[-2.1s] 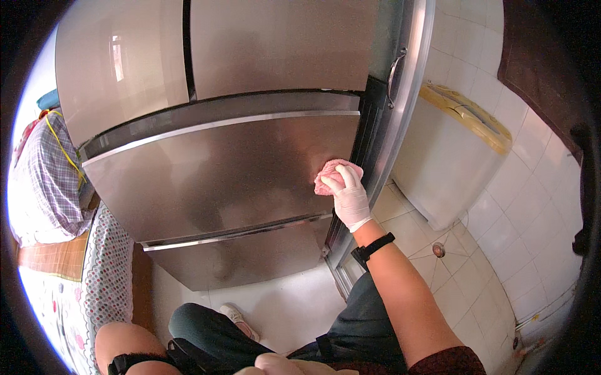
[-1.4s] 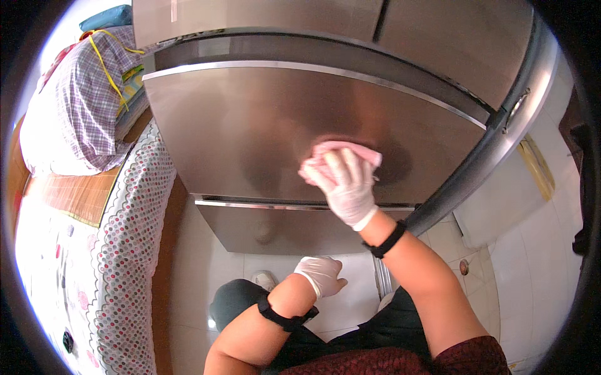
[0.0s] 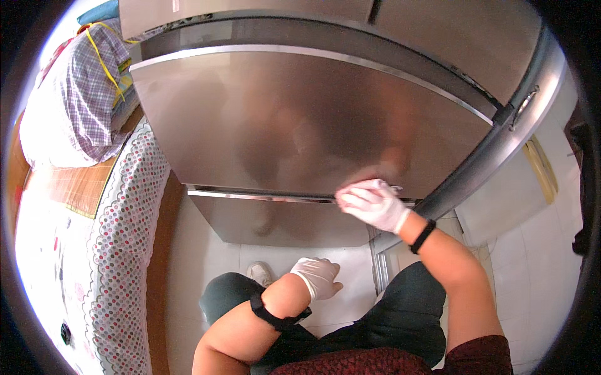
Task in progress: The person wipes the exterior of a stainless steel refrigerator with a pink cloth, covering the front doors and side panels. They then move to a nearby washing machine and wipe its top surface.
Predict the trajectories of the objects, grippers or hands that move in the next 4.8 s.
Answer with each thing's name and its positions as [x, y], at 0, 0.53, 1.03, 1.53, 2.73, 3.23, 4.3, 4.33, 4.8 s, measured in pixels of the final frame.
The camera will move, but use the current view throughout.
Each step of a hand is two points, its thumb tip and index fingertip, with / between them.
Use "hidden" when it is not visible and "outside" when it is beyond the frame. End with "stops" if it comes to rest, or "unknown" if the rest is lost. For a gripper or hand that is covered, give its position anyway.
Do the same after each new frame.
pink cloth: [359, 192] [200, 188] [335, 206] [390, 210] [506, 112] [276, 66] [320, 82] [291, 80] [157, 88]
left hand: [339, 286]/[330, 273] [336, 279]/[340, 260] [336, 288]/[327, 274] [335, 285]/[326, 273] [330, 279]/[321, 262] [331, 280]/[325, 263] [338, 286]/[329, 273] [338, 285]/[329, 272] [344, 268]/[340, 249]
right hand: [357, 212]/[346, 206] [197, 205]/[188, 196] [337, 216]/[327, 207] [390, 207]/[388, 203] [501, 99]/[504, 91] [243, 96]/[244, 68] [289, 112]/[287, 82] [264, 109]/[259, 81] [146, 129]/[146, 116]

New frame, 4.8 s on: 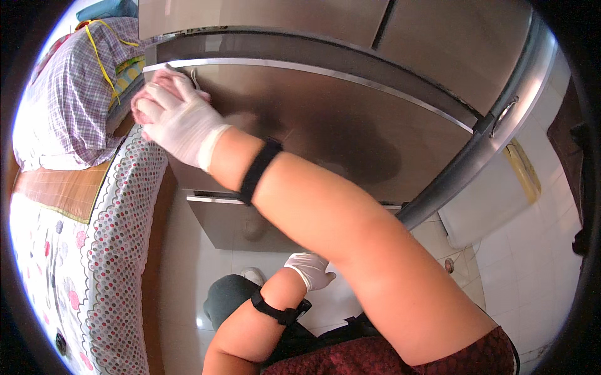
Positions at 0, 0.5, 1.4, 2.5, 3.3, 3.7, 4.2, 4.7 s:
pink cloth: [164, 92] [420, 159] [175, 145] [395, 193] [210, 180] [378, 199] [397, 225] [369, 239]
left hand: [338, 268]/[333, 251] [330, 282]/[320, 269] [342, 272]/[340, 258] [332, 283]/[321, 273] [333, 272]/[328, 257] [334, 279]/[321, 270] [339, 272]/[330, 256] [368, 246]/[359, 231]
right hand: [152, 132]/[152, 120] [407, 167]/[409, 157] [185, 137]/[175, 131] [388, 211]/[378, 204] [212, 196]/[206, 190] [373, 216]/[365, 213] [401, 228]/[395, 211] [387, 236]/[372, 218]

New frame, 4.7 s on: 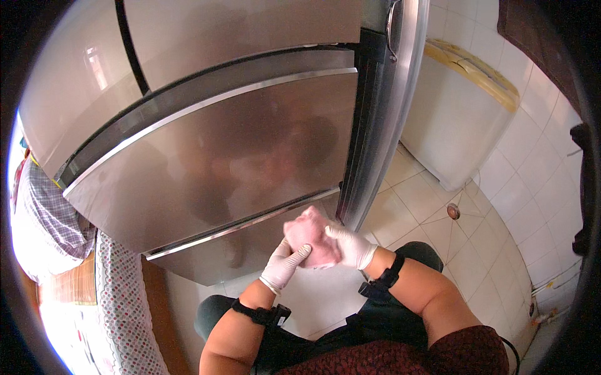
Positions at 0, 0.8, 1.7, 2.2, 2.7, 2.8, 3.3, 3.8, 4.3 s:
pink cloth: [311, 238] [318, 242] [293, 239] [287, 242] [280, 256] [296, 253] [323, 283] [309, 305] [377, 273]
wooden folding stool with red seat: hidden hidden hidden hidden hidden hidden [344, 324] [366, 323] [473, 359]
left hand: [310, 247]/[304, 231] [302, 239]/[305, 228] [290, 236]/[297, 225] [279, 236]/[286, 225] [274, 245]/[282, 233] [286, 238]/[296, 234] [327, 270]/[326, 282] [318, 287]/[313, 305] [392, 263]/[374, 273]
right hand: [321, 231]/[306, 215] [328, 221]/[313, 225] [443, 208]/[428, 192] [417, 324]/[413, 316] [404, 323]/[406, 315] [400, 323]/[402, 315] [380, 332]/[383, 328] [373, 353]/[373, 352] outside

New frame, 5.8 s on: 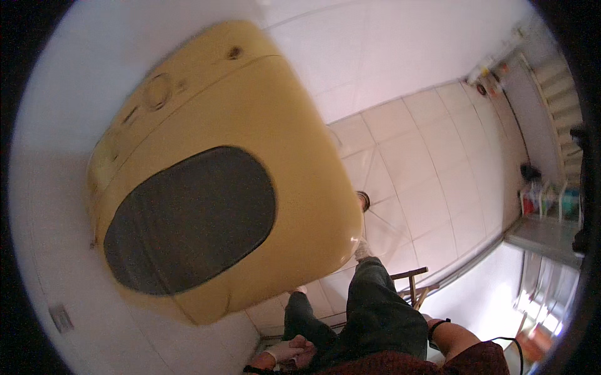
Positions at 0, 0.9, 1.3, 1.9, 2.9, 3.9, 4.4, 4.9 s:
pink cloth: [303, 354] [280, 350] [274, 345] outside [311, 292] [294, 281] [153, 316] [260, 283]
wooden folding stool with red seat: [413, 291] [359, 302] [420, 293] [420, 293] hidden hidden hidden hidden
left hand: [306, 350]/[308, 349] [294, 340]/[281, 340] [282, 341]/[276, 338] [318, 368]/[313, 371] [312, 295]/[310, 276] [310, 285]/[291, 267] [159, 312]/[143, 313] [281, 278]/[270, 279]
right hand: [404, 308]/[404, 306] [375, 318]/[373, 317] [394, 323]/[392, 315] [424, 364]/[425, 361] [370, 291]/[367, 285] [311, 292]/[295, 275] [322, 293]/[308, 285] [327, 296]/[313, 291]

